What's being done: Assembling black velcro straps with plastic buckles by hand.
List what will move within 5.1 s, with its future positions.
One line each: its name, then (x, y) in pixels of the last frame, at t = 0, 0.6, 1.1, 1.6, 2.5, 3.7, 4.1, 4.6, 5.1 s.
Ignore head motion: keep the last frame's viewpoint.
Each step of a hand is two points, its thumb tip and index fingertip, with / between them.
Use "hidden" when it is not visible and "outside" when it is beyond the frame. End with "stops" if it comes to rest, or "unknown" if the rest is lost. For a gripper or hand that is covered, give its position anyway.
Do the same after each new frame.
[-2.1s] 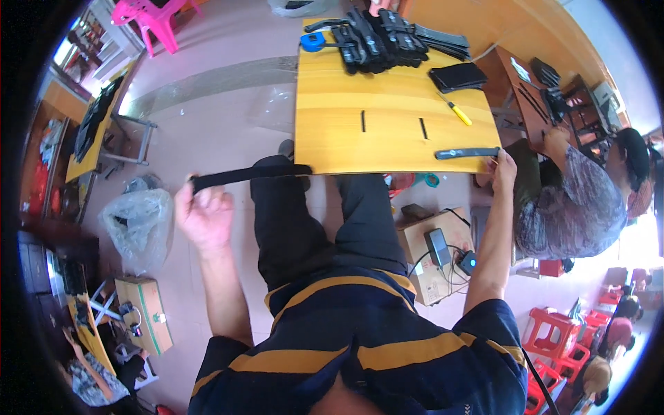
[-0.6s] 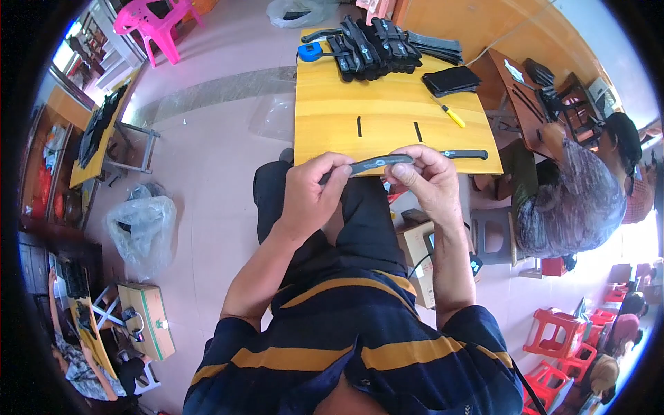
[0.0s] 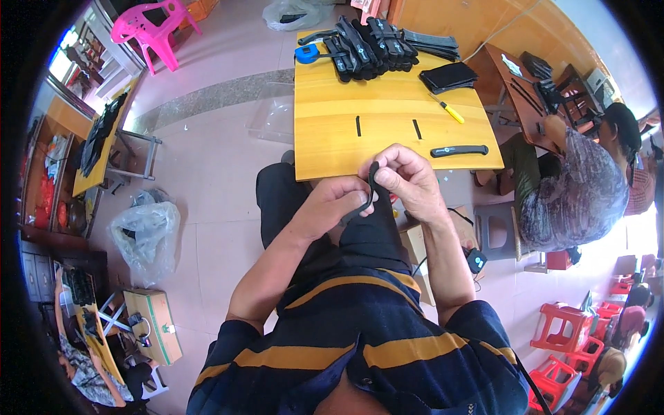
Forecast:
black velcro strap with buckle: (368, 197) (384, 205) (383, 201) (382, 202) (353, 213) hidden hidden hidden hidden
left hand: (366, 195)/(372, 202) (363, 181)/(365, 180) (362, 185)/(362, 186) (358, 186)/(357, 186) (341, 208)/(341, 208) (339, 235)/(336, 237) stops
right hand: (378, 174)/(377, 168) (378, 171)/(371, 177) (372, 173)/(370, 177) (369, 177)/(369, 182) (350, 200)/(353, 204) (345, 231)/(348, 229) (342, 232)/(344, 231) (346, 228)/(346, 226) (341, 230)/(342, 230)

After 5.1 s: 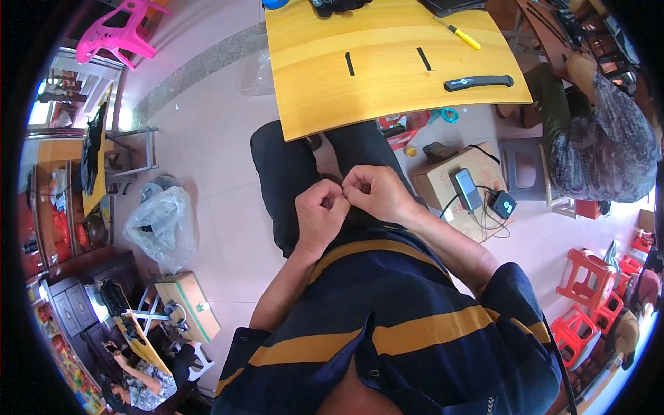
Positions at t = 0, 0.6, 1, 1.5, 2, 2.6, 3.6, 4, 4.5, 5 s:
left hand: (343, 194)/(340, 199) (339, 194)/(340, 196) (339, 201)/(342, 202) (344, 199)/(344, 202) (349, 195)/(350, 197) (350, 194)/(348, 196) (350, 181)/(348, 185) (347, 182)/(348, 190) (339, 184)/(344, 191) (198, 194)/(205, 196)
right hand: (347, 190)/(348, 189) (349, 190)/(350, 185) (350, 197)/(351, 194) (354, 196)/(357, 192) (358, 190)/(356, 190) (358, 189)/(362, 189) (360, 183)/(363, 180) (357, 188)/(362, 183) (357, 185)/(363, 185) (496, 97)/(494, 108)

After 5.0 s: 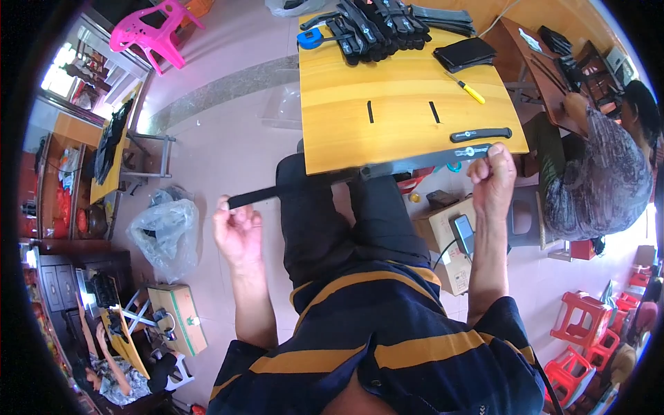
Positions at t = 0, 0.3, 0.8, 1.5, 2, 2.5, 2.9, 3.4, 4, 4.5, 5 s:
black velcro strap with buckle: (293, 188) (208, 177) (384, 63) (333, 76) (340, 78) (338, 73) stops
black velcro strap with buckle: (427, 160) (511, 173) (459, 200) (446, 191) (444, 185) (425, 184) (404, 133) (412, 120) (396, 100) (400, 103) (398, 105)
left hand: (222, 207)/(227, 210) (177, 190)/(182, 191) (354, 39)/(360, 45) (295, 84)/(292, 93) (299, 84)/(295, 92) (316, 89)/(317, 84) (365, 148)/(375, 148) (363, 141)/(372, 140) (362, 94)/(361, 98) (360, 98)/(360, 102) (358, 101)/(356, 103)
right hand: (492, 148)/(489, 157) (539, 161)/(533, 168) (486, 177)/(485, 192) (478, 167)/(476, 181) (473, 165)/(472, 179) (467, 156)/(465, 171) (457, 94)/(455, 108) (460, 90)/(460, 103) (440, 94)/(443, 108) (443, 102)/(443, 109) (439, 101)/(443, 112)

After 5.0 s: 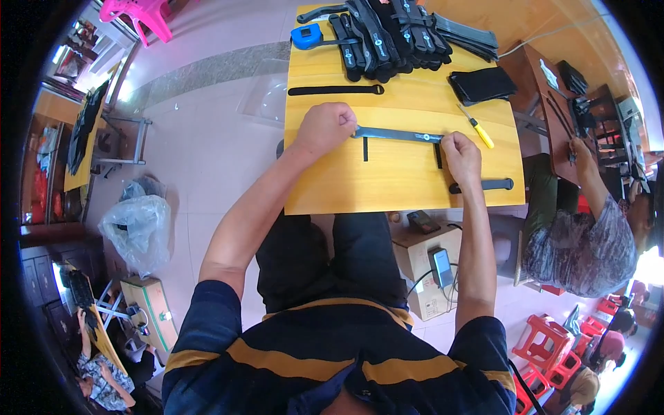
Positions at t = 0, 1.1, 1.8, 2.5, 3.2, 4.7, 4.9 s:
left hand: (354, 125)/(351, 125) (354, 124)/(352, 126) (353, 126)/(350, 126) (359, 166)/(364, 128) unknown
right hand: (445, 136)/(446, 148) (446, 136)/(446, 144) (443, 136)/(445, 142) (368, 168)/(375, 130) (408, 160)/(432, 129) (377, 160)/(395, 123) (362, 160)/(374, 128)

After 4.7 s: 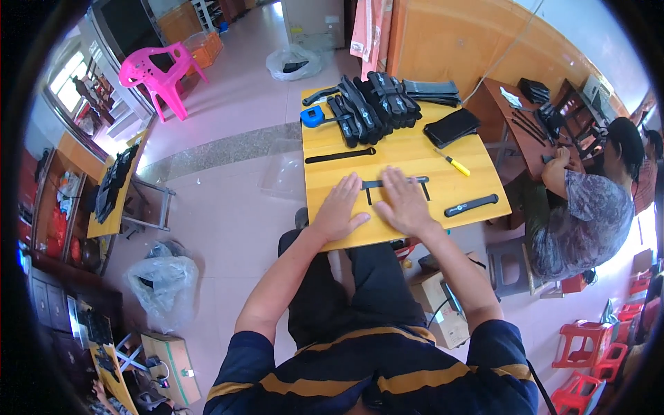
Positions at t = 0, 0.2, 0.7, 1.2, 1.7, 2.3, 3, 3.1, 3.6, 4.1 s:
black velcro strap with buckle: (340, 156) (340, 156) (340, 156) (340, 156) (345, 157) (328, 159) (383, 178) (385, 174) (393, 196) (399, 195)
left hand: (366, 214)/(359, 180) (362, 211)/(358, 183) (360, 214)/(359, 187) (361, 213)/(357, 184) (318, 156)/(293, 154) (300, 161)/(297, 166) (351, 212)/(328, 185) (324, 206)/(306, 184) (338, 201)/(339, 206) (354, 198)/(355, 206)
right hand: (379, 204)/(387, 174) (367, 207)/(373, 181) (377, 210)/(389, 178) (413, 196)/(433, 172) (373, 212)/(381, 183) (369, 209)/(376, 178) (391, 174)/(381, 161) (406, 173)/(391, 162) (407, 190)/(393, 186) (417, 190)/(417, 191)

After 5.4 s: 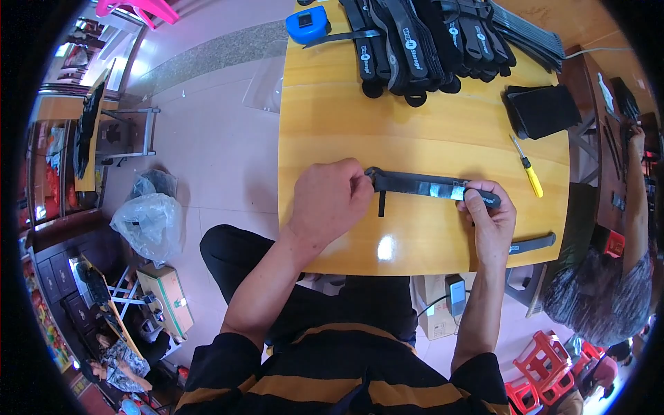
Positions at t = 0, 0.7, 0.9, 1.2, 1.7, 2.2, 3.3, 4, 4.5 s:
black velcro strap with buckle: (432, 187) (432, 185) (431, 184) (431, 185) (429, 185) (429, 184) (427, 179) (424, 171) (424, 158)
left hand: (365, 179)/(357, 184) (366, 177)/(357, 181) (365, 179)/(356, 186) (367, 179)/(356, 186) (365, 179)/(355, 185) (366, 178)/(353, 183) (363, 174)/(352, 178) (361, 164)/(345, 167) (362, 156)/(331, 167)
right hand: (470, 191)/(468, 187) (469, 188)/(469, 185) (468, 188)/(468, 185) (469, 188)/(468, 184) (472, 189)/(474, 189) (470, 188)/(474, 190) (385, 231)/(418, 173) (395, 230)/(434, 178) (515, 232)/(518, 207)

